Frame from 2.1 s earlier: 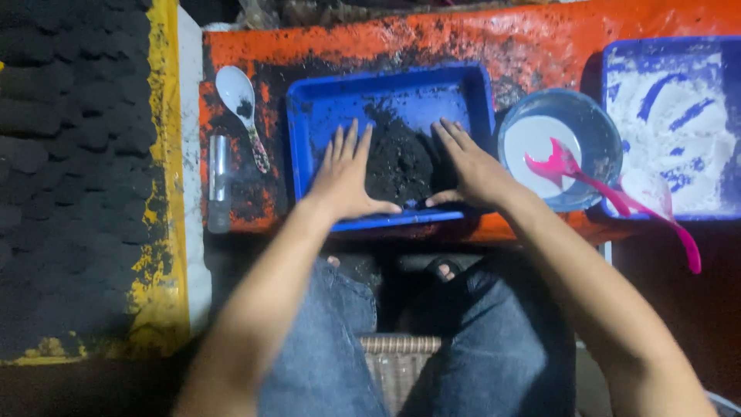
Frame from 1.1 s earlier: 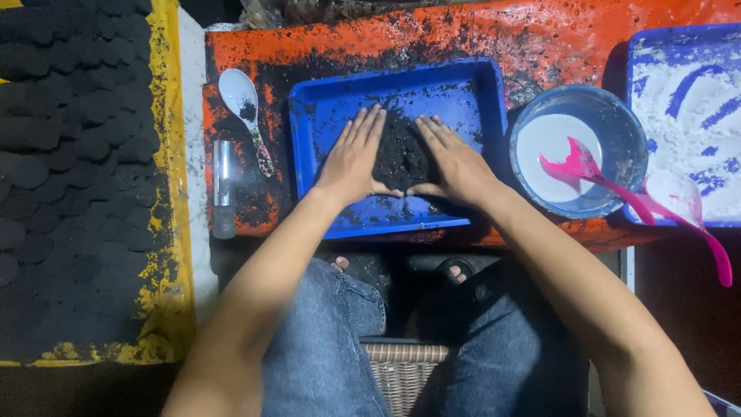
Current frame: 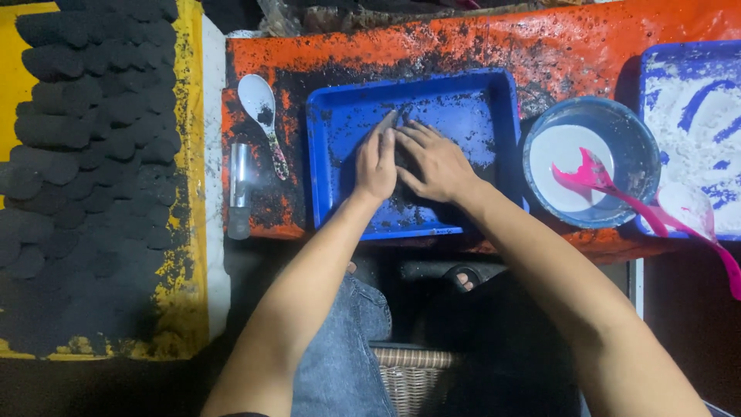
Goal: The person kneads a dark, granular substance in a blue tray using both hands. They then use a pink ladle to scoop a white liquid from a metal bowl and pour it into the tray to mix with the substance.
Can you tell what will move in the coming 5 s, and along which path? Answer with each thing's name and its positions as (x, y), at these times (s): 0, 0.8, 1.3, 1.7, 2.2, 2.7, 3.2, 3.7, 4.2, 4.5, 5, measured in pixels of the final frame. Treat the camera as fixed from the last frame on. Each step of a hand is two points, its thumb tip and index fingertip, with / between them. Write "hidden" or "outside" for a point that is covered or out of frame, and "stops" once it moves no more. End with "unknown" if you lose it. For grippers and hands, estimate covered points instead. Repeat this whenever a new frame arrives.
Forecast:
black granular dough: (408, 160) (413, 169) (414, 166) (421, 160) (416, 159) (410, 162) (409, 158) (425, 165) (428, 164) (422, 161) (414, 160)
left hand: (386, 130)/(396, 114) (396, 139)/(404, 138) (394, 136)/(406, 138) (401, 141)/(411, 128) (391, 126)/(405, 117) (375, 125)/(397, 128) (376, 119)/(393, 116) (415, 144)/(413, 123) (418, 148)/(403, 124) (405, 137)/(414, 122) (393, 138)/(395, 122)
right hand: (394, 173)/(391, 133) (397, 168)/(402, 164) (394, 161)/(406, 167) (440, 143)/(438, 119) (411, 144)/(413, 126) (399, 148)/(412, 148) (393, 155)/(409, 154) (407, 180)/(408, 136) (410, 166)/(412, 156) (410, 160)/(421, 165) (424, 166)/(423, 140)

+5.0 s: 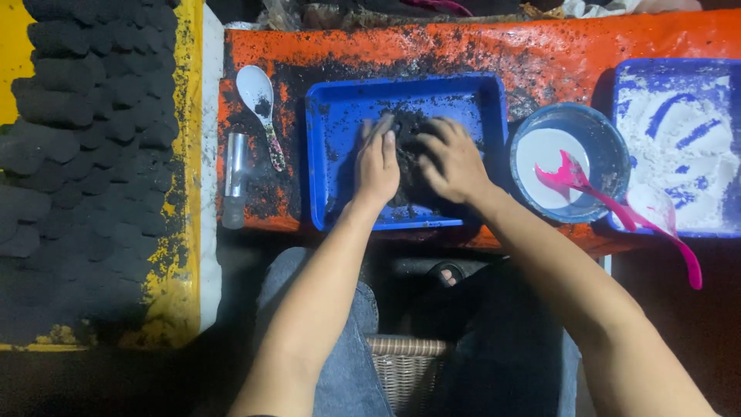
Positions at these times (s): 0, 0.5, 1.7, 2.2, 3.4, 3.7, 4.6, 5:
left hand: (390, 132)/(391, 118) (416, 141)/(413, 128) (406, 153)/(400, 128) (410, 140)/(394, 155) (396, 168)/(392, 158) (398, 164)/(389, 166) (406, 143)/(394, 145) (400, 132)/(387, 151)
right hand: (418, 160)/(417, 137) (416, 145)/(417, 127) (415, 147)/(422, 122) (408, 148)/(420, 153) (406, 156)/(420, 158) (412, 150)/(422, 158) (402, 149)/(407, 140) (402, 150)/(415, 154)

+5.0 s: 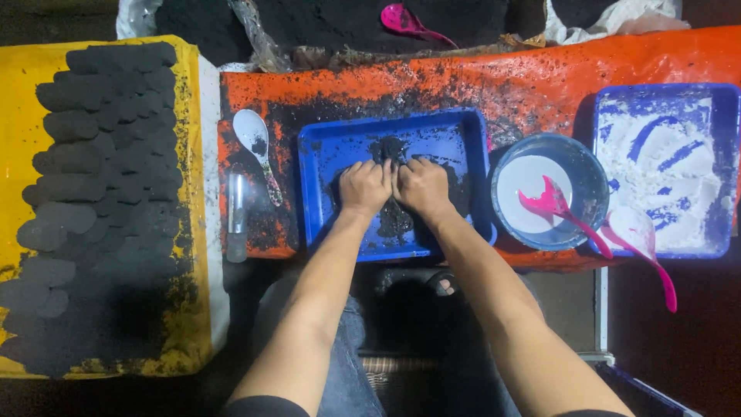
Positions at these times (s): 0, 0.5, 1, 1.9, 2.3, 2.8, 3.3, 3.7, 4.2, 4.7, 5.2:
left hand: (390, 162)/(378, 179) (380, 178)/(369, 161) (399, 170)/(384, 174) (353, 165)/(348, 151) (381, 181)/(368, 157) (387, 175)/(378, 178) (375, 163)/(369, 173) (381, 166)/(369, 151) (382, 173)/(370, 158) (388, 184)/(383, 174) (383, 183)/(375, 178)
right hand: (393, 178)/(406, 181) (408, 179)/(413, 160) (397, 179)/(401, 171) (408, 164)/(404, 146) (386, 183)/(380, 162) (394, 177)/(406, 184) (386, 163)/(385, 155) (404, 169)/(411, 168) (415, 173)/(423, 149) (406, 185)/(396, 164) (404, 181)/(402, 175)

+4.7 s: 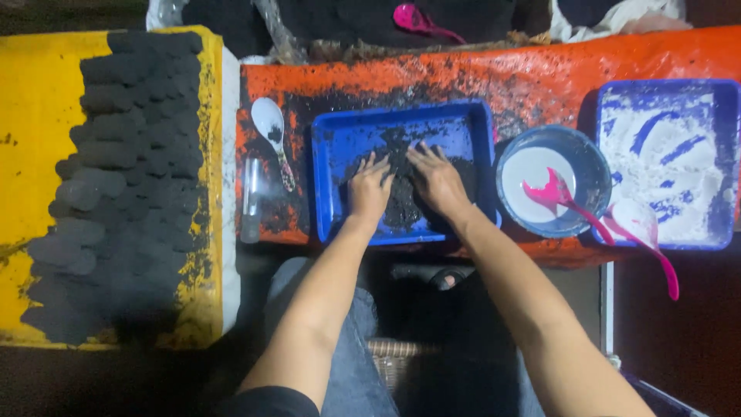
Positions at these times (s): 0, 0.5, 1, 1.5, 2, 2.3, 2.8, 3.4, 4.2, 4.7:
left hand: (396, 174)/(391, 164) (391, 171)/(383, 166) (383, 166)/(381, 164) (390, 179)/(387, 173) (397, 178)/(390, 172) (393, 175)/(394, 176) (393, 155)/(393, 136) (390, 156)/(371, 137) (411, 198)/(375, 170) (403, 234)/(387, 154)
right hand: (413, 175)/(405, 154) (412, 171)/(409, 164) (394, 176)/(391, 159) (408, 173)/(407, 155) (403, 178)/(431, 146) (431, 168)/(444, 136) (424, 167)/(425, 149) (424, 158)/(444, 132) (415, 187)/(444, 168) (410, 235)/(414, 158)

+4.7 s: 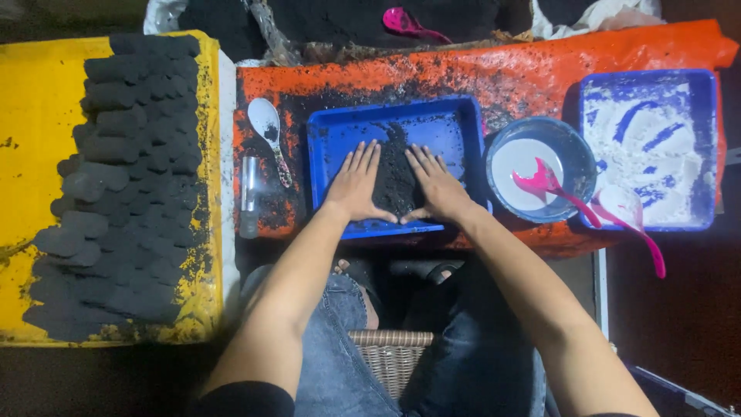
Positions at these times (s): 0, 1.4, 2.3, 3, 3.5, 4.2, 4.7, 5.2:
black granular dough: (395, 177) (391, 171) (401, 164) (401, 166) (400, 165) (387, 158) stops
left hand: (397, 225)/(379, 148) (387, 160)/(387, 147) (407, 168)/(396, 138) (410, 160)/(400, 165) (411, 157)/(399, 154) (378, 172)/(371, 155) (380, 167)/(375, 156) (373, 157)/(375, 163)
right hand: (404, 226)/(406, 151) (382, 172)/(386, 166) (410, 171)/(406, 139) (410, 168)/(406, 147) (409, 178)/(404, 142) (388, 172)/(389, 146) (379, 179)/(376, 148) (387, 169)/(386, 158)

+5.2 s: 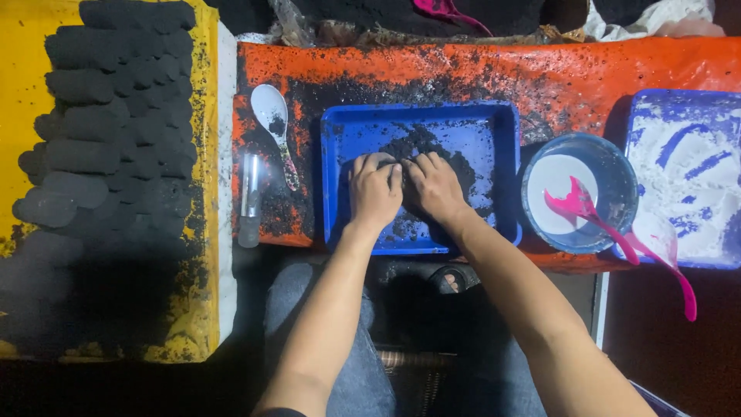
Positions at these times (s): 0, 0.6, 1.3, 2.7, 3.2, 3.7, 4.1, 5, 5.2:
left hand: (398, 167)/(398, 171) (384, 152)/(380, 140) (409, 173)/(415, 148) (376, 145)/(385, 155) (394, 148)/(408, 141) (417, 163)/(409, 139) (413, 156)/(410, 154) (410, 186)/(407, 153) (412, 186)/(405, 151)
right hand: (409, 177)/(409, 165) (421, 194)/(423, 157) (416, 167)/(417, 146) (394, 199)/(396, 174) (401, 203)/(409, 178) (425, 158)/(431, 133) (417, 158)/(426, 160) (426, 185)/(431, 153) (434, 179)/(442, 147)

